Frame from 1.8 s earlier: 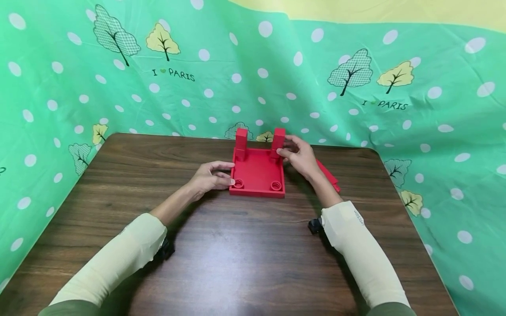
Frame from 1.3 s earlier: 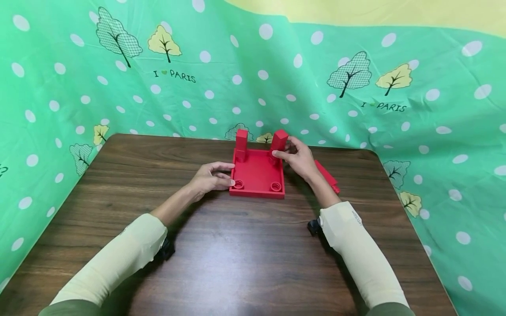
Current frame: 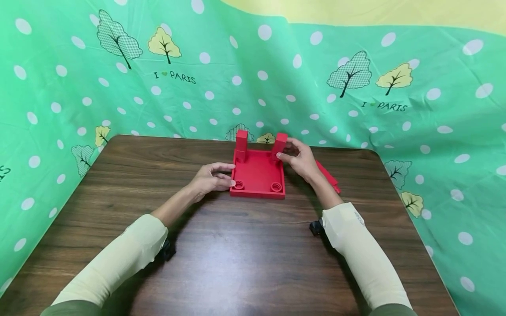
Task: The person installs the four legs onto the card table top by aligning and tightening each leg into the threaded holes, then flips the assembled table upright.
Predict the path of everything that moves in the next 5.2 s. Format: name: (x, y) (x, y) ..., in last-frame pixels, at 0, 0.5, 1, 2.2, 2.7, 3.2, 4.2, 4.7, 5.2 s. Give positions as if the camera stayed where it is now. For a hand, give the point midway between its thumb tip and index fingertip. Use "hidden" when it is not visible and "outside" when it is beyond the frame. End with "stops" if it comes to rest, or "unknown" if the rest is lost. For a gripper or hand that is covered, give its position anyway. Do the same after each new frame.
right hand: (287, 147) (284, 148) (288, 149) (281, 150) (285, 150) (285, 152) (333, 172) (338, 173) (340, 172)

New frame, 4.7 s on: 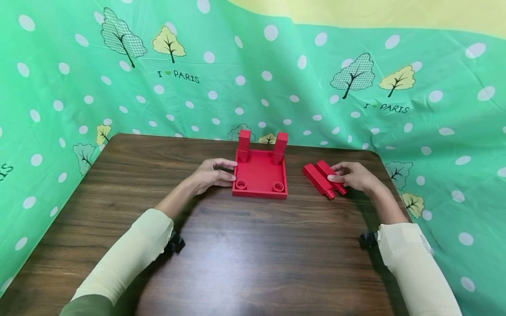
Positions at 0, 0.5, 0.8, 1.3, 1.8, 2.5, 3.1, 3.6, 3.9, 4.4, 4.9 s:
red table leg: (330, 176) (331, 173) (332, 164) (315, 160) (295, 164) (275, 164) (258, 165) (247, 167) (243, 170) stops
right hand: (339, 174) (342, 173) (340, 165) (324, 160) (303, 162) (284, 161) (267, 163) (254, 167) (251, 170) (246, 174) (247, 177)

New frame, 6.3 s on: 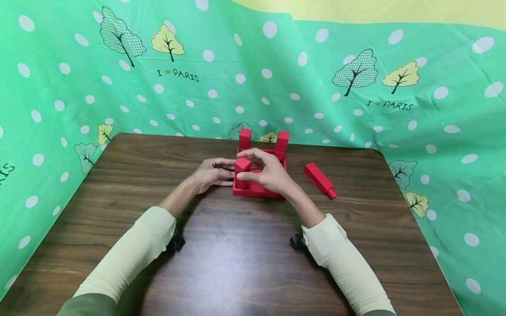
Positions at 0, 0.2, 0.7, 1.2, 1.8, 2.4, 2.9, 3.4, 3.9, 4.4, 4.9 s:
left hand: (242, 169) (242, 169) (242, 169) (242, 169) (242, 169) (242, 169) (242, 169) (242, 169) (242, 170) (244, 171) (238, 178)
right hand: (245, 166) (245, 165) (245, 165) (246, 166) (246, 167) (246, 169) (247, 167) (245, 167) (245, 168) (262, 165) (315, 163)

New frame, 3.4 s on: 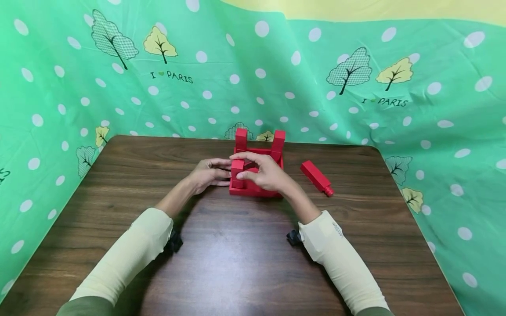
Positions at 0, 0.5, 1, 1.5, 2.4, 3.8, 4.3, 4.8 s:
red table leg: (316, 177) (316, 177) (316, 177) (316, 177) (316, 178) (284, 169) (279, 173) (281, 173)
left hand: (238, 169) (239, 170) (240, 171) (234, 179) (263, 211) (277, 206) stops
right hand: (241, 168) (240, 169) (258, 166) (311, 162) (320, 171) (295, 165) (288, 171) (287, 171)

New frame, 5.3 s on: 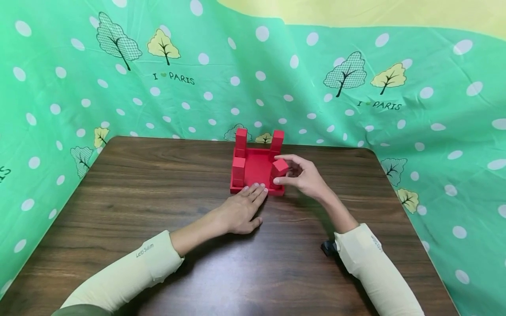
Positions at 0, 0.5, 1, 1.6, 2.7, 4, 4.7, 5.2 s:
left hand: (273, 207) (272, 207) (272, 206) (271, 207) (270, 206) (271, 207) (266, 196) (245, 197)
right hand: (284, 169) (281, 174) (287, 176) (286, 174) (284, 176) (290, 180) (291, 179) (291, 184)

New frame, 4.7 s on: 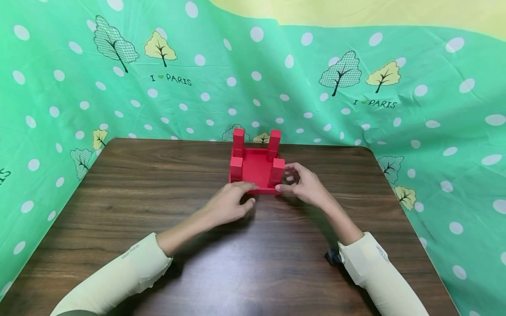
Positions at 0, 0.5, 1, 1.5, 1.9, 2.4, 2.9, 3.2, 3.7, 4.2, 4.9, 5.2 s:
red table leg: (236, 171) (236, 171) (236, 171) (236, 172) (237, 173) (234, 171) (235, 160) (235, 152) (234, 139) stops
red table leg: (277, 172) (277, 172) (277, 172) (277, 173) (277, 173) (277, 173) (279, 162) (279, 153) (276, 140) stops
left hand: (264, 195) (242, 196) (237, 181) (240, 183) (241, 184) (236, 184) (234, 181) (235, 176) (233, 168) (234, 166) stops
right hand: (289, 178) (288, 183) (286, 183) (285, 184) (285, 185) (287, 187) (290, 182) (292, 175) (291, 171) stops

